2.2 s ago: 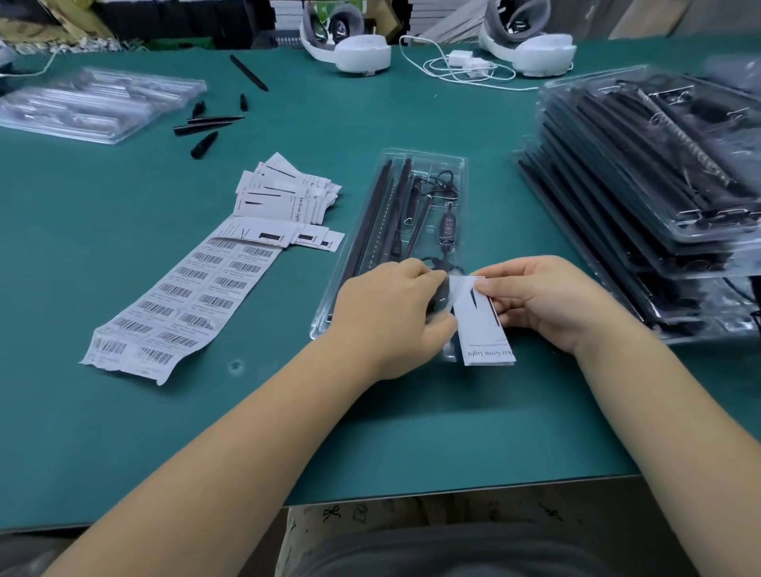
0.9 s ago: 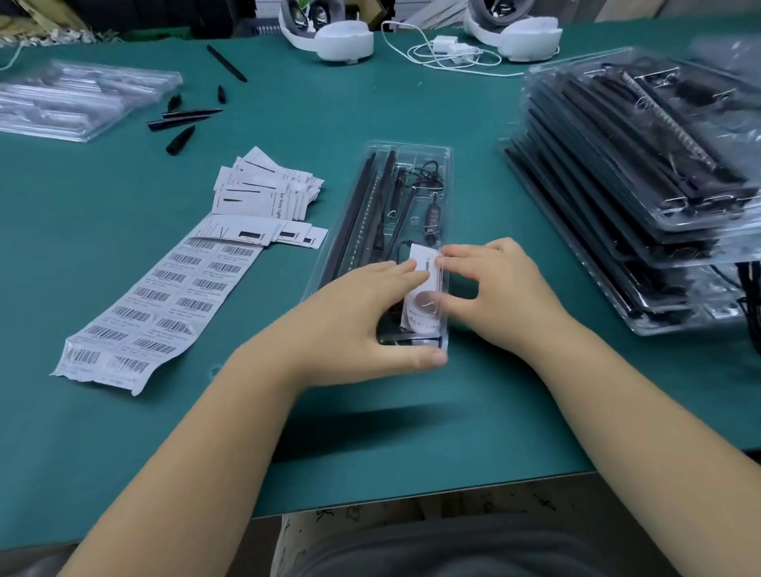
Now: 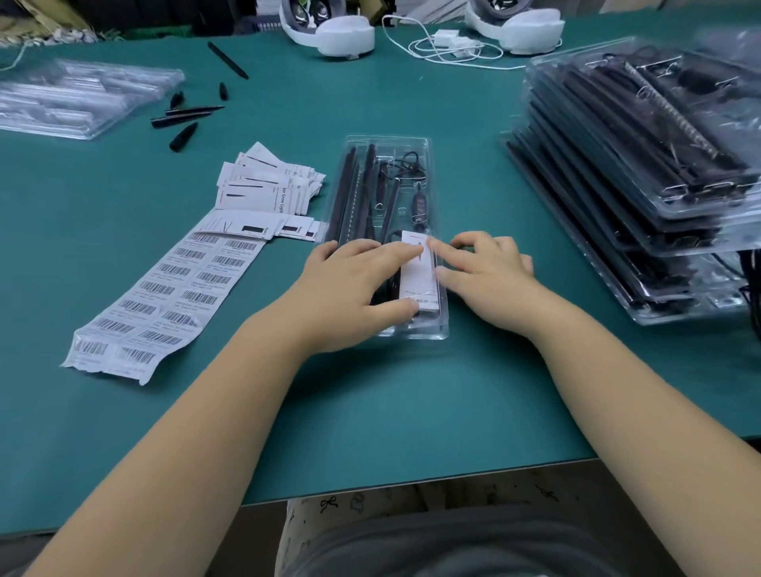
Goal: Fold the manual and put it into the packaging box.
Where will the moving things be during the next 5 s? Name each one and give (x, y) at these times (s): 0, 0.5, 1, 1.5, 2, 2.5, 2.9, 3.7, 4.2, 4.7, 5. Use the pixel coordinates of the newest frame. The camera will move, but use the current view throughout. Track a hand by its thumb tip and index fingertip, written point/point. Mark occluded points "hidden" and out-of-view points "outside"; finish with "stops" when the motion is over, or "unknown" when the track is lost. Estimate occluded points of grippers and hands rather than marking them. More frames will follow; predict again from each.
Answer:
clear blister box with black parts and packed cable: (380, 233) (382, 235) (379, 233) (380, 232) (378, 232) (379, 234) (383, 229) (374, 177) (380, 215) (422, 303) (425, 305)
left hand: (414, 301)/(421, 249) (428, 309)/(423, 251) (437, 313)/(426, 249) (440, 326)/(434, 253) (434, 341)/(416, 248) (430, 342)/(416, 245) (427, 319)/(395, 310) (361, 167)/(363, 162) (206, 160)/(208, 170) (251, 246)/(248, 250) (253, 243)/(248, 248)
right hand: (431, 261)/(420, 234) (448, 258)/(426, 243) (427, 284)/(426, 232) (429, 279)/(430, 226) (435, 277)/(436, 231) (440, 280)/(424, 268) (452, 308)/(427, 286) (394, 145)/(389, 130) (206, 103)/(264, 149) (289, 224)/(262, 196) (292, 212)/(299, 232)

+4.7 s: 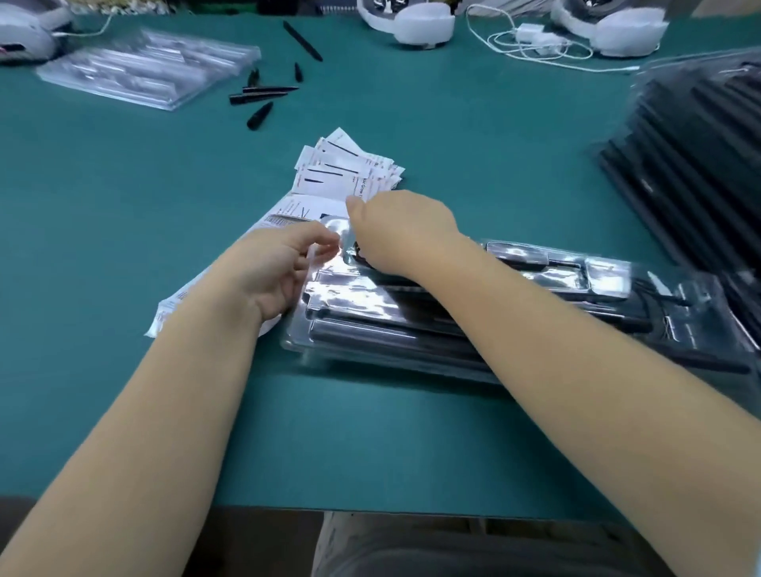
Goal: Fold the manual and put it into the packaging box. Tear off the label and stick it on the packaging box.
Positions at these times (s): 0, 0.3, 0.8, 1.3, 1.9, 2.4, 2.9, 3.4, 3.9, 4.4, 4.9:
clear blister box with black parts and packed cable: (505, 319) (511, 323) (508, 312) (497, 311) (485, 361) (495, 327) (490, 329) (492, 327) (490, 326) (405, 313) (423, 318)
long sheet of barcode labels: (190, 295) (190, 295) (190, 295) (190, 295) (190, 295) (190, 295) (262, 293) (259, 286) (251, 276) stops
small white barcode label: hidden hidden hidden hidden hidden hidden hidden (258, 298) (221, 247) (418, 168) (558, 169)
left hand: (334, 237)/(332, 242) (337, 235)/(333, 240) (333, 222)/(334, 231) (336, 218)/(334, 238) (301, 264)/(261, 314) (264, 274)/(264, 269) (289, 303)/(269, 313) (254, 289)/(232, 313) (207, 258)/(228, 258) (436, 148)/(430, 175) (529, 180)/(545, 185)
right hand: (373, 218)/(346, 186) (378, 206)/(383, 228) (377, 188)/(383, 209) (367, 183)/(366, 206) (545, 284)/(536, 277) (562, 267)/(559, 266) (560, 265)/(555, 267) (560, 264)/(557, 267) (558, 265)/(552, 267) (489, 227)/(483, 218) (598, 251)/(600, 263)

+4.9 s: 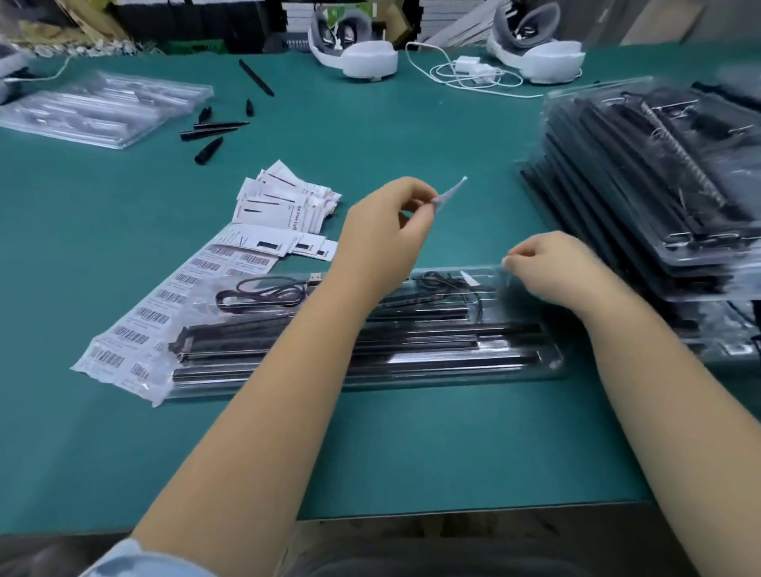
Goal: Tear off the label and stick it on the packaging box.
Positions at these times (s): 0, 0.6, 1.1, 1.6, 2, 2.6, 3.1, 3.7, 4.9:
clear blister box with black parts and packed cable: (357, 333) (367, 322) (348, 328) (338, 334) stops
small white barcode label: (449, 193) (381, 180) (423, 202) (446, 241) (433, 268) (434, 272) (432, 272) (429, 274) (425, 271)
left hand: (428, 203)/(440, 207) (368, 193)/(384, 196) (400, 210)/(408, 207) (430, 243)/(430, 244) (421, 266)/(423, 269) (417, 275)/(430, 280) (406, 247)/(396, 254) (403, 257)/(407, 275) (431, 268)/(411, 262)
right hand: (509, 261)/(516, 272) (514, 271)/(511, 260) (494, 277)/(495, 247) (450, 231)/(460, 261) (430, 257)/(442, 270) (428, 260)/(447, 265) (460, 244)/(447, 242) (443, 249)/(430, 258) (433, 264)/(437, 256)

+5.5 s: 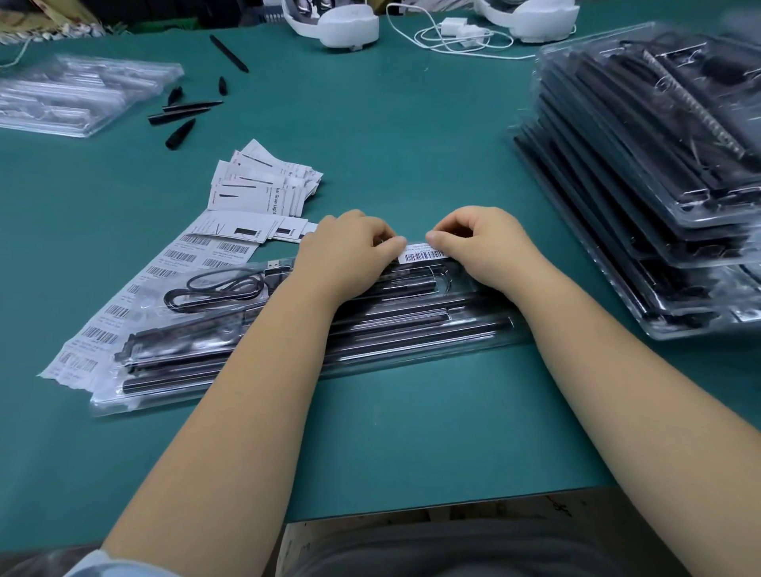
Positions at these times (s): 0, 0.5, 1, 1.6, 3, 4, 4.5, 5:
clear blister box with black parts and packed cable: (319, 324) (320, 324) (319, 326) (320, 322) (296, 250) (371, 205) (372, 203) (378, 197)
small white barcode label: (421, 253) (423, 251) (421, 253) (419, 252) (428, 269) (415, 236) (414, 225) (417, 223)
left hand: (401, 233)/(397, 248) (413, 245)/(398, 243) (408, 249)/(399, 240) (334, 239)/(338, 224) (35, 133)/(93, 131) (341, 238)/(358, 226) (348, 219)/(295, 185) (396, 284)/(359, 217)
right hand: (426, 228)/(430, 239) (437, 230)/(430, 237) (437, 245)/(424, 233) (442, 233)/(432, 235) (412, 287)/(410, 254) (424, 212)/(401, 239) (395, 295)/(408, 216) (409, 287)/(410, 230)

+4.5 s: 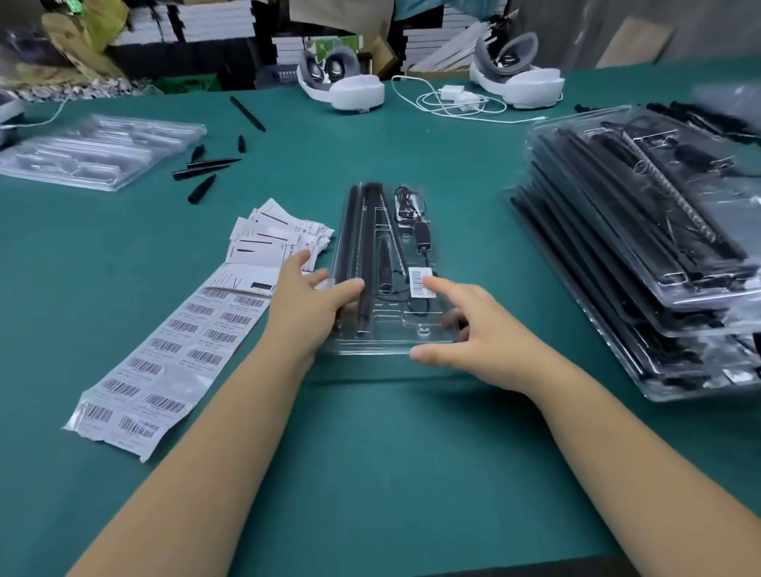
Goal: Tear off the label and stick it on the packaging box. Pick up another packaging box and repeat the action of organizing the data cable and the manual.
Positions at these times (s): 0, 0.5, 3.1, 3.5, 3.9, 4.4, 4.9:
clear blister box with black parts and packed cable: (384, 268) (390, 262) (455, 209) stops
small white barcode label: (421, 282) (424, 280) (484, 220) stops
clear blister box with black parts: (642, 196) (642, 196) (652, 194) (655, 184) (640, 204) (706, 179) (709, 183)
left hand: (360, 278)/(311, 245) (406, 341)/(369, 274) (579, 260)/(582, 233) (577, 269)/(593, 238) (567, 255)/(582, 242) (621, 232)/(639, 233) (635, 225)/(641, 211)
right hand: (405, 354)/(416, 276) (418, 343)/(417, 288) unknown

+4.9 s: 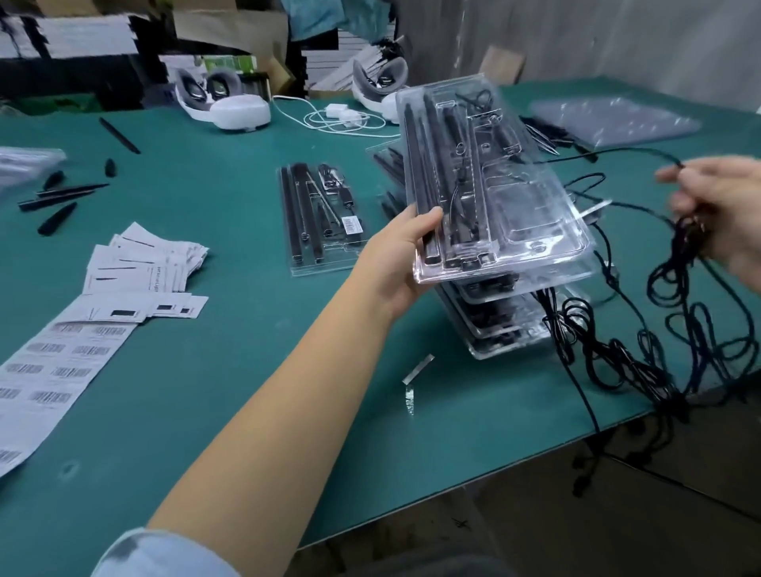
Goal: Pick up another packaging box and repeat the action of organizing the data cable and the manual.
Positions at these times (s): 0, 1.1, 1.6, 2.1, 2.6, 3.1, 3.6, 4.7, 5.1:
clear blister box with black parts: (485, 181) (493, 192) (481, 159) (260, 159) (161, 247) (202, 299) (185, 306) (236, 305) (229, 320)
bundled black USB cable: (680, 256) (659, 272) outside (436, 321) (405, 311) (355, 388) (259, 274) (347, 326) (355, 315)
left hand: (441, 218)/(442, 206) (447, 221)/(424, 212) (433, 210)/(447, 208) (230, 220)/(260, 216) (113, 290)/(139, 278) (170, 328)/(165, 326) (285, 337)/(289, 277) (287, 309)/(266, 274) (308, 318)/(285, 283)
right hand: (681, 169)/(662, 174) (653, 245)/(631, 240) outside (386, 307)/(368, 308) (492, 344)/(495, 361) (340, 389)/(317, 400) (294, 207)/(257, 199) (307, 296)/(307, 308) (321, 278)/(316, 298)

